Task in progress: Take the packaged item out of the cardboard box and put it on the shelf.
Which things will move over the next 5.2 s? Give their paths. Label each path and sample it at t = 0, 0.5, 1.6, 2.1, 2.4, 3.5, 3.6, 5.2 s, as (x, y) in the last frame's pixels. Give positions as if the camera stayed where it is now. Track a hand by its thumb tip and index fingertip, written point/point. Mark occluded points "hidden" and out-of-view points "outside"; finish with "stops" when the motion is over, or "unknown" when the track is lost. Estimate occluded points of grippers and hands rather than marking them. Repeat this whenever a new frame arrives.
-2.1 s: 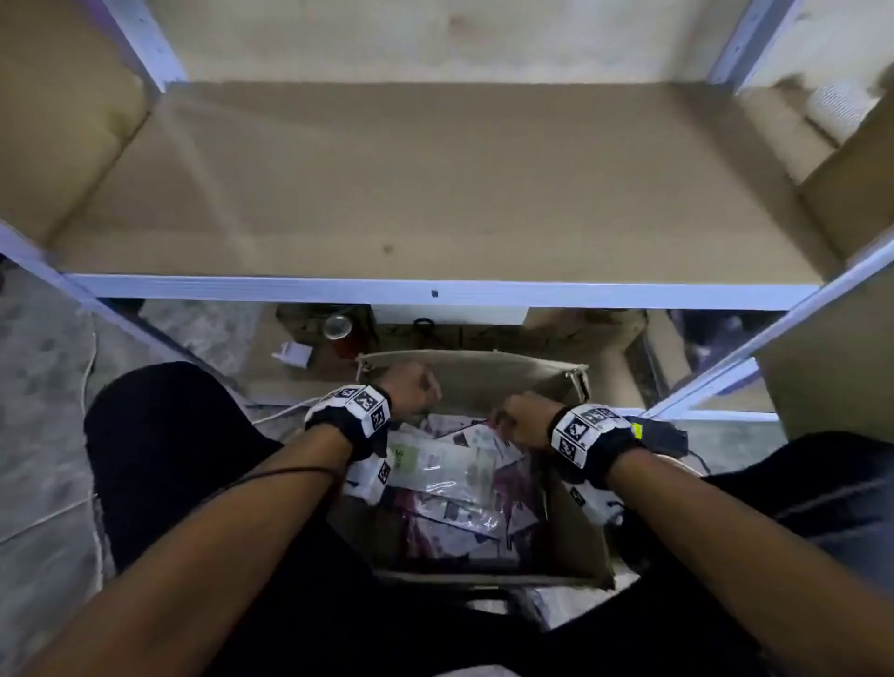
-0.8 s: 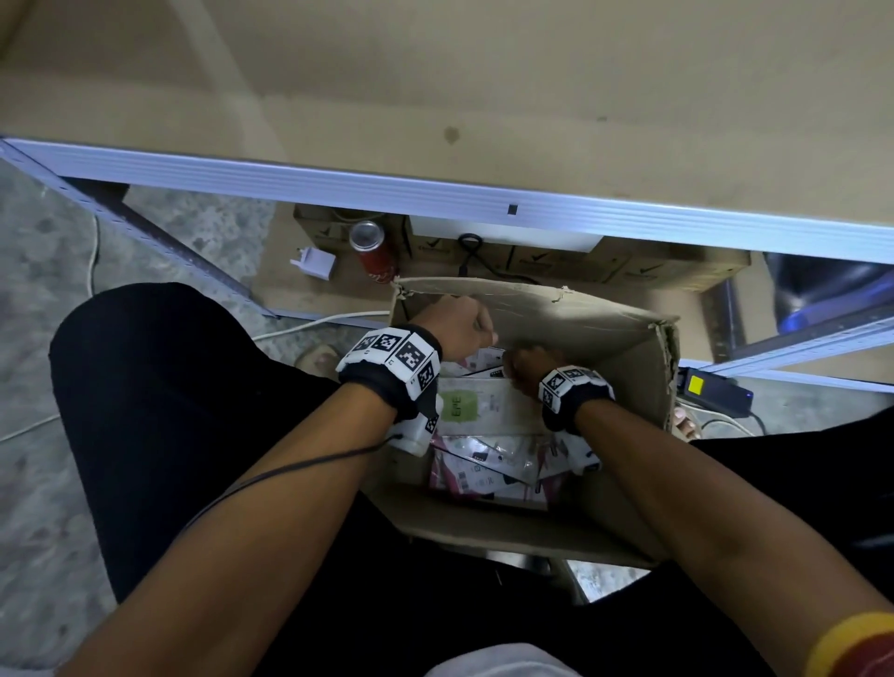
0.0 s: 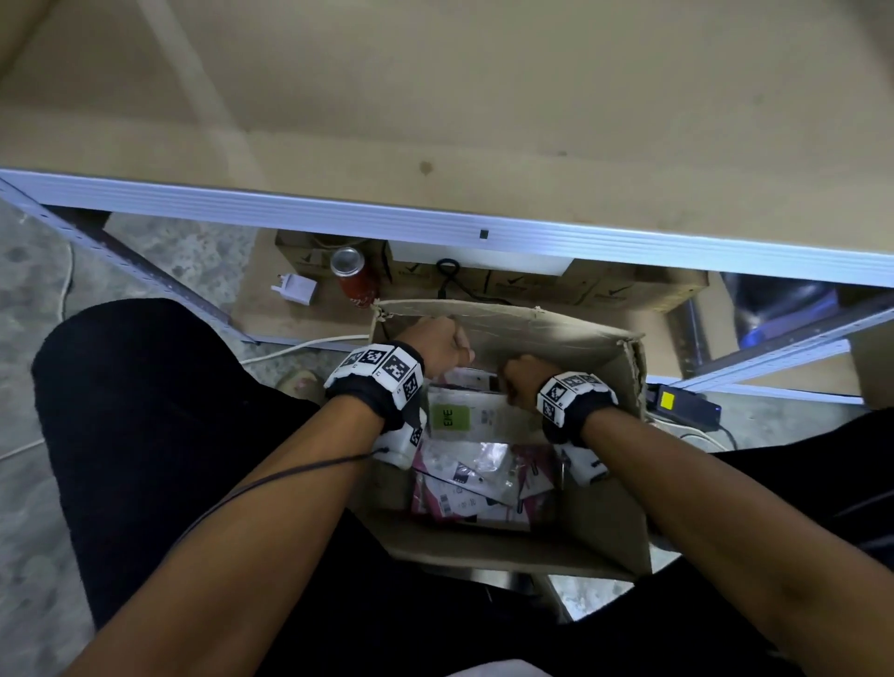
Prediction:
cream packet with green label: (482, 417) (529, 394) (533, 366) (544, 378) (538, 377) (566, 375) (570, 346) outside
white packet with green label and pink edge: (471, 468) (471, 468) (496, 467) (495, 480) (500, 485) (532, 531) (527, 529) outside
left hand: (474, 352)/(466, 358) (462, 390)/(452, 388) (453, 414)/(457, 413) (462, 431)/(467, 420) (451, 450)/(464, 431) (494, 402)/(487, 393) (488, 384)/(480, 373) outside
right hand: (512, 396)/(508, 387) (559, 377)/(554, 373) (561, 353)/(563, 350) (569, 362)/(570, 359) (563, 357)/(565, 356) (596, 356)/(596, 348) (626, 348)/(630, 340) outside

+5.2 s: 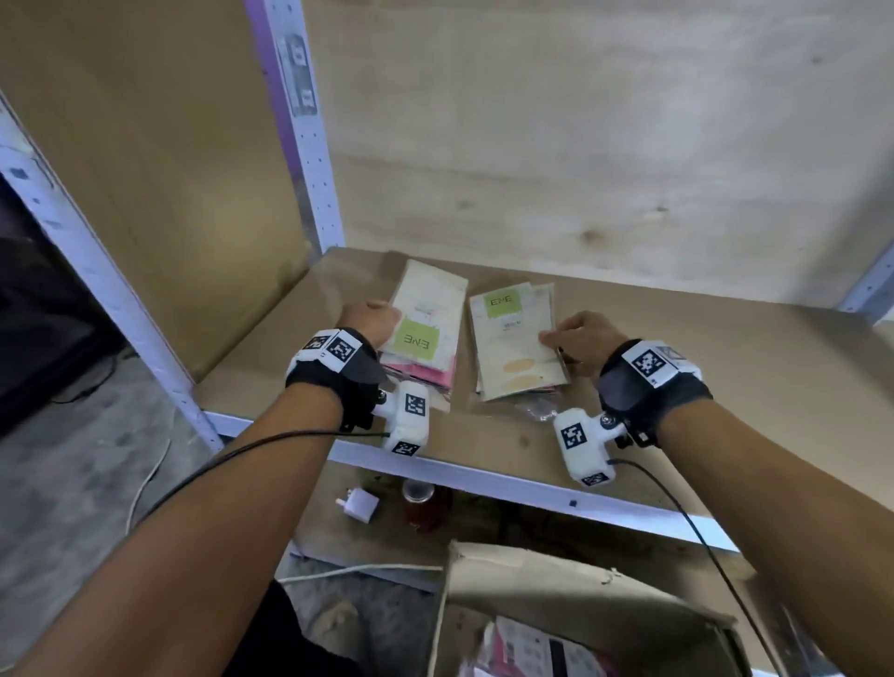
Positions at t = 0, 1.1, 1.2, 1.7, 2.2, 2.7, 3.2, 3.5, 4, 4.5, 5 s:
cream packet with green label: (514, 339) (440, 325) (440, 325) (440, 325) (440, 325) (440, 325) hidden hidden hidden hidden hidden
white packet with green label and pink edge: (423, 321) (375, 317) (375, 317) (375, 317) (375, 317) (375, 317) hidden hidden hidden hidden hidden
left hand: (397, 317)/(400, 314) (388, 322)/(383, 313) (415, 343)/(412, 337) (586, 613)/(577, 638) outside outside outside outside outside outside outside
right hand: (537, 337)/(555, 335) (519, 357)/(509, 355) (548, 385)/(536, 383) outside outside outside outside outside outside outside outside

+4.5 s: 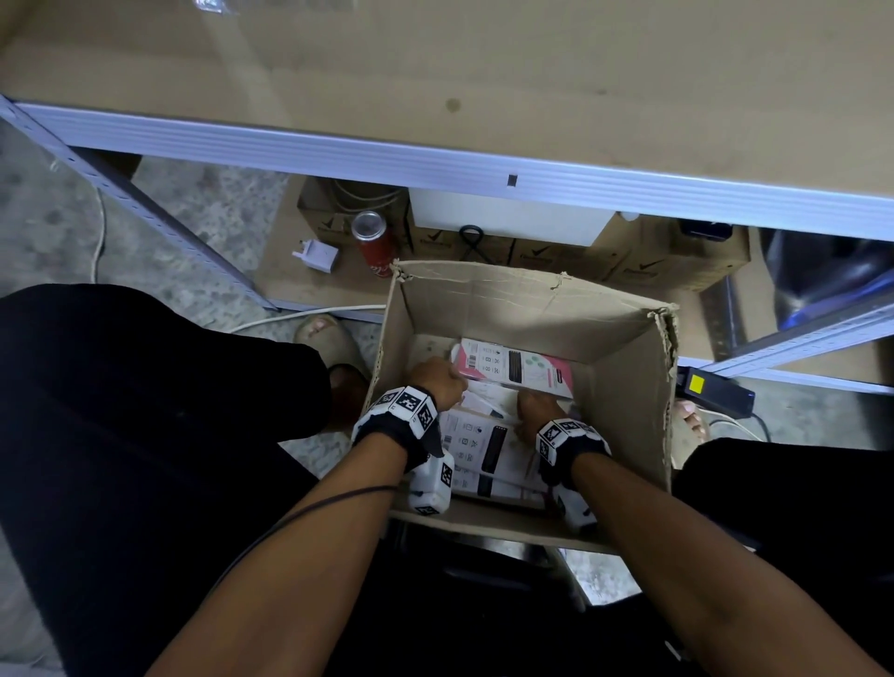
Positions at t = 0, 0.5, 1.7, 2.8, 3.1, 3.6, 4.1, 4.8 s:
pink and white packet with black stripe: (486, 447) (494, 448) (544, 429) (560, 395) (558, 403) (552, 402) (557, 407) (567, 391)
white and pink packet with green EVE label: hidden hidden (475, 413) (498, 468) (499, 471) (496, 473) (497, 475) (497, 428)
left hand: (461, 385)/(461, 390) (465, 364)/(460, 368) (462, 389)/(443, 377) (450, 428)/(457, 418) (455, 430)/(456, 411) (446, 435)/(455, 421) (450, 441)/(460, 422) (468, 385)/(475, 380)
right hand: (526, 424)/(524, 401) (524, 424)/(521, 421) (576, 421)/(569, 402) (592, 393)/(593, 386) (588, 401)/(588, 395) (580, 398)/(570, 379) (588, 401)/(585, 391) (625, 355)/(615, 348)

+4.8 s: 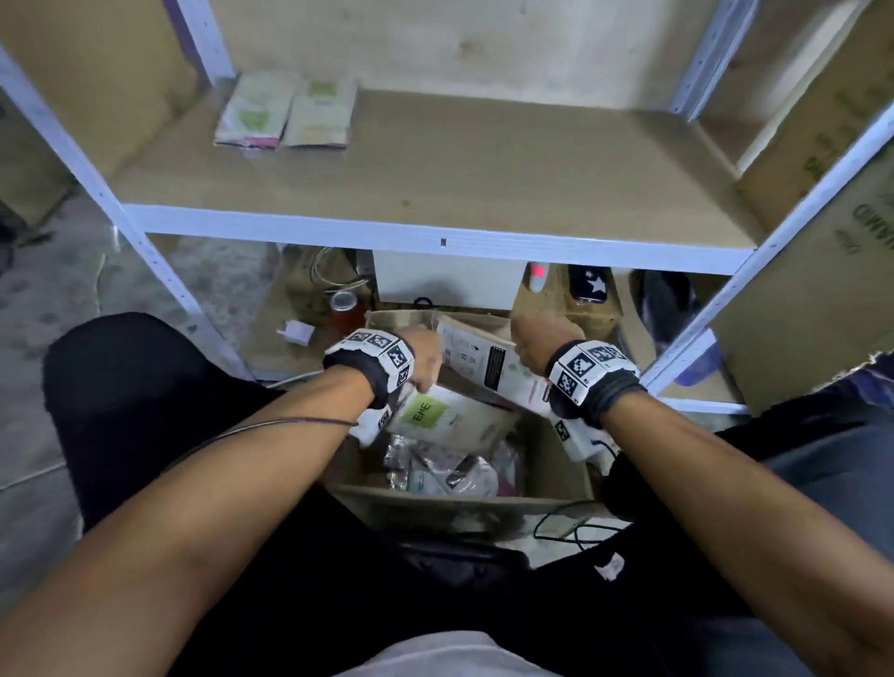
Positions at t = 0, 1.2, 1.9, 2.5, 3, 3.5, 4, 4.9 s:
pink and white packet with black stripe: (492, 366) (504, 152) (342, 84) (313, 100) (314, 100) (314, 100) (314, 100) hidden
white and pink packet with green EVE label: (450, 419) (396, 104) (257, 62) (250, 95) (248, 92) (248, 92) (248, 92) hidden
left hand: (425, 384)/(430, 380) (315, 130)/(321, 125) (222, 90)/(229, 90) (221, 120)/(216, 118) (220, 83)/(219, 83) (383, 230)/(391, 238) (449, 364)/(452, 371) (422, 407)/(415, 409)
right hand: (530, 347)/(523, 345) (540, 153)/(546, 154) (376, 80)/(370, 92) (340, 107)/(357, 104) (365, 115)/(361, 116) (471, 223)/(467, 230) (499, 362)/(499, 367) (470, 427)/(480, 434)

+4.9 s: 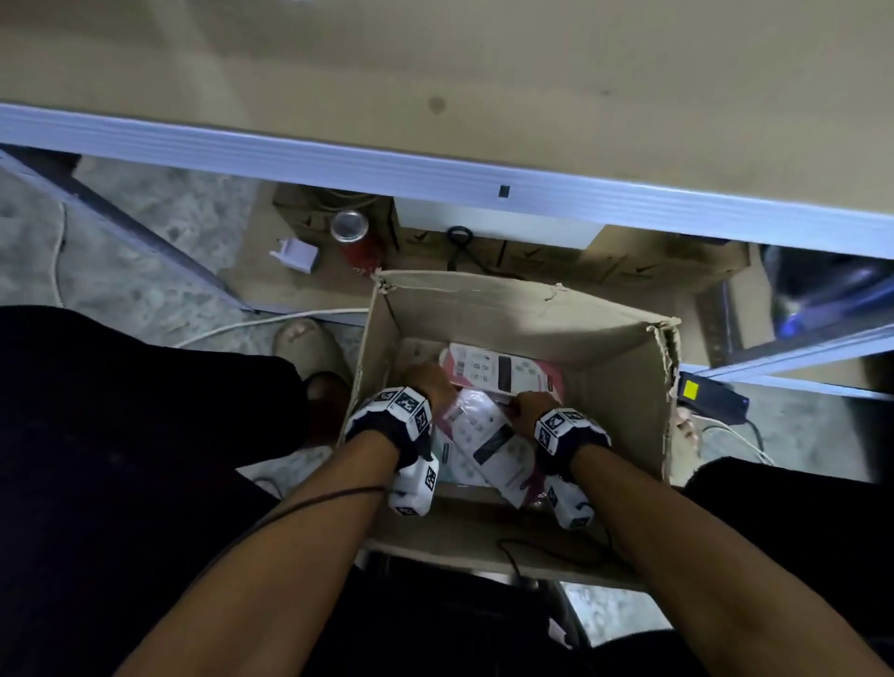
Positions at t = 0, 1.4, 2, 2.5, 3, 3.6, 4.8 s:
pink and white packet with black stripe: (489, 444) (474, 422) (476, 426) (484, 426) (486, 442) (477, 454) (505, 424)
left hand: (450, 384)/(441, 381) (442, 385)/(439, 395) (447, 399)/(443, 396) (451, 411)/(461, 404) (443, 409)/(453, 399) (451, 438)/(453, 428) (481, 396)/(480, 393)
right hand: (509, 406)/(519, 410) (509, 459)/(508, 431) (522, 470)/(508, 421) (524, 464)/(519, 451) (527, 476)/(515, 451) (527, 465)/(520, 453) (522, 465)/(515, 453)

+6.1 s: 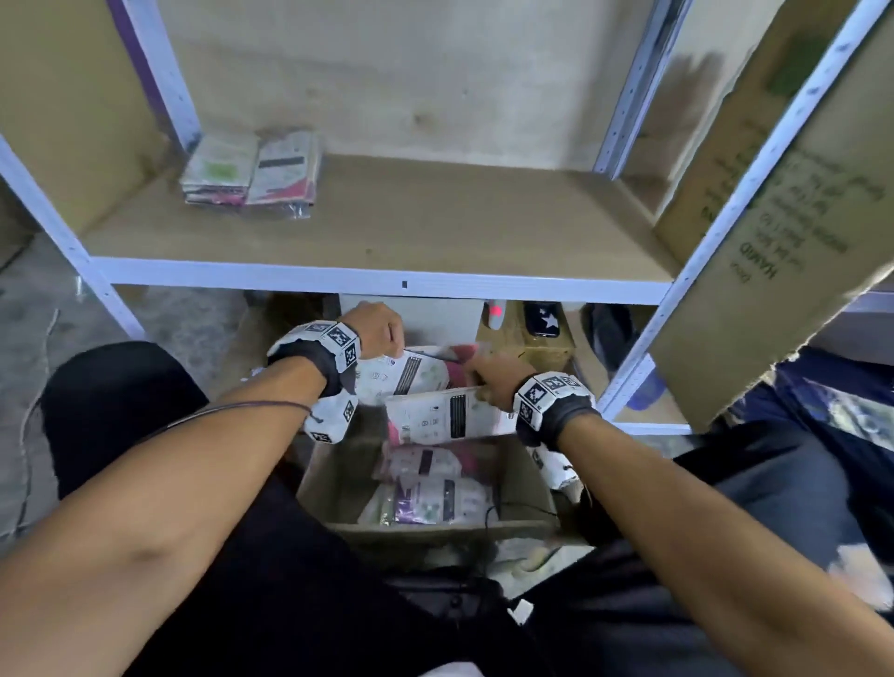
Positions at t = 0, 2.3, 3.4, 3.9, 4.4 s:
pink and white packet with black stripe: (408, 374) (218, 160) stops
pink and white packet with black stripe: (447, 416) (285, 150) (284, 165) stops
left hand: (397, 350)/(397, 354) (181, 160)/(175, 171) (340, 209)/(343, 214) (424, 371)/(418, 377) (408, 446)/(404, 458)
right hand: (483, 391)/(478, 389) (305, 164)/(317, 175) (412, 231)/(410, 232) (475, 361)/(469, 362) (449, 434)/(448, 441)

